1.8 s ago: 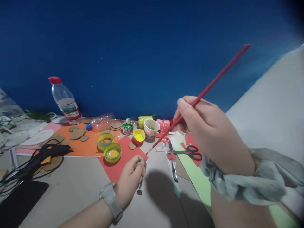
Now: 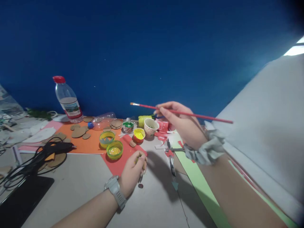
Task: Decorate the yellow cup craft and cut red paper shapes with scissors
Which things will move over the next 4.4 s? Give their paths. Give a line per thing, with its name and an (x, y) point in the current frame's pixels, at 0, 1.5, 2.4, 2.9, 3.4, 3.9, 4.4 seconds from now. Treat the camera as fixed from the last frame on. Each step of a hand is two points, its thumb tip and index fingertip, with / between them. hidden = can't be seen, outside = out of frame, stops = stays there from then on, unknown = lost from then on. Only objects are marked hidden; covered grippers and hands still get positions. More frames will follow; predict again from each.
red paintbrush: (181, 113) (180, 159) stops
left hand: (145, 153)/(145, 163) (150, 158)/(148, 169) (151, 160)/(149, 170) stops
right hand: (165, 105)/(160, 109) (176, 151)/(178, 164) (176, 152)/(177, 161) (176, 152)/(179, 164) (178, 152)/(179, 158) (176, 153)/(180, 162) (176, 152)/(180, 162)

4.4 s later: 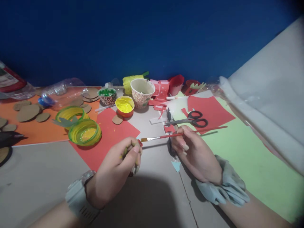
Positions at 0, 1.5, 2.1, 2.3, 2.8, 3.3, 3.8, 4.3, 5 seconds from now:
red paintbrush: (184, 134) (160, 172) (159, 177) stops
small red paper ladybug: (140, 143) (134, 140) (150, 161) (151, 162) (161, 142) (159, 143) stops
left hand: (140, 144)/(138, 159) (133, 139)/(132, 154) (150, 159)/(146, 173) (149, 157)/(146, 173) (175, 219)/(169, 217) (17, 163)/(44, 150) (44, 162)/(68, 146) (53, 164)/(65, 150) (65, 143)/(42, 125)
right hand: (179, 126)/(186, 139) (155, 159)/(142, 153) (161, 169)/(150, 167) (160, 168)/(149, 165) (167, 143)/(164, 145) (162, 144)/(160, 145) stops

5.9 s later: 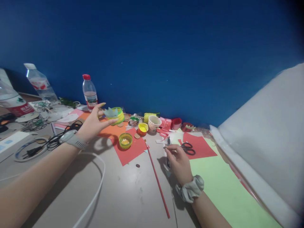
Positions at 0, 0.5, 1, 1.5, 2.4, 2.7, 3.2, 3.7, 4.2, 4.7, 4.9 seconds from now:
yellow-green ring with blue paper crown: (114, 115) (156, 159) (160, 155) (159, 155) (159, 156) (159, 155) (158, 155) (158, 154) (158, 154) stops
small red paper ladybug: (164, 147) (172, 158) (172, 157) (167, 157) (164, 158) stops
left hand: (118, 119)/(106, 103) (163, 161)/(148, 136) (160, 153)/(161, 156) (161, 154)/(158, 153) (162, 162)/(160, 153) (164, 162)/(160, 153) (163, 161)/(160, 151) (162, 159)/(158, 150) (162, 160)/(157, 150) (163, 162)/(159, 152) (164, 163)/(159, 152)
right hand: (166, 148)/(167, 150) (175, 157)/(175, 158) (173, 157)/(173, 157) (168, 157)/(169, 158) (167, 158)/(167, 161) (165, 158)/(166, 161) (164, 159)/(164, 160) (164, 159)/(164, 159) (165, 159)/(166, 157) (165, 158)/(167, 161) (165, 158)/(167, 161)

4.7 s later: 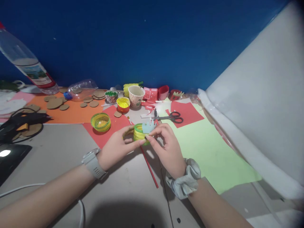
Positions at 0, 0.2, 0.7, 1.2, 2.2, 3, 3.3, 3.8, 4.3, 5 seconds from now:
yellow-green ring with blue paper crown: (143, 132) (143, 133) (145, 134) (145, 136) (142, 135) (141, 133) (137, 128) (140, 131) (130, 135) (116, 140)
small red paper ladybug: (146, 137) (146, 137) (147, 137) (147, 139) (138, 136) (139, 134) (135, 129) (137, 131) (125, 134) (113, 141)
left hand: (147, 139)/(142, 128) (147, 140)/(142, 129) (148, 141)/(145, 130) (149, 143)/(145, 131) (139, 127)/(144, 131) (141, 132)/(141, 132) (137, 125)/(140, 127) (139, 132)/(144, 127) (126, 132)/(134, 132) (114, 143)/(118, 135)
right hand: (149, 135)/(150, 137) (149, 135)/(151, 137) (148, 137)/(156, 129) (150, 135)/(156, 131) (153, 136)/(152, 138) (153, 137)/(151, 137) (157, 131)/(152, 133) (153, 131)/(152, 136) (154, 130)/(152, 136) (135, 141)/(133, 138)

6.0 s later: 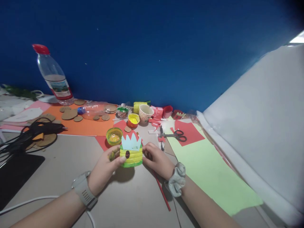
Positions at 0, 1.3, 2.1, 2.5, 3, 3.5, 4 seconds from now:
left hand: (130, 154)/(133, 149) (133, 155)/(133, 146) (130, 150)/(133, 146) (130, 148)/(133, 144) stops
right hand: (140, 157)/(141, 155) (141, 158)/(143, 159) (142, 159)/(144, 159) (144, 161)/(143, 160) (141, 165)/(145, 161) (143, 155)/(143, 159) (142, 159)/(144, 159)

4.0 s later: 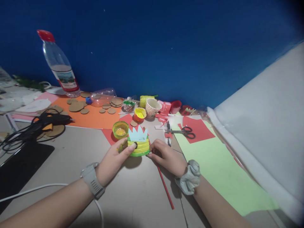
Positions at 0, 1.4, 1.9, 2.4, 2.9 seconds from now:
yellow-green ring with blue paper crown: (139, 144) (143, 152) stops
small red paper ladybug: (149, 155) hidden (156, 197) (154, 192) (155, 192)
left hand: (138, 141)/(142, 138) (139, 160)/(133, 134) (156, 182)/(147, 205) (153, 190)/(146, 198) (158, 191)/(148, 200)
right hand: (149, 154)/(150, 154) (179, 130)/(176, 134) (164, 204)/(158, 201) (162, 202)/(156, 200) (159, 169)/(162, 170)

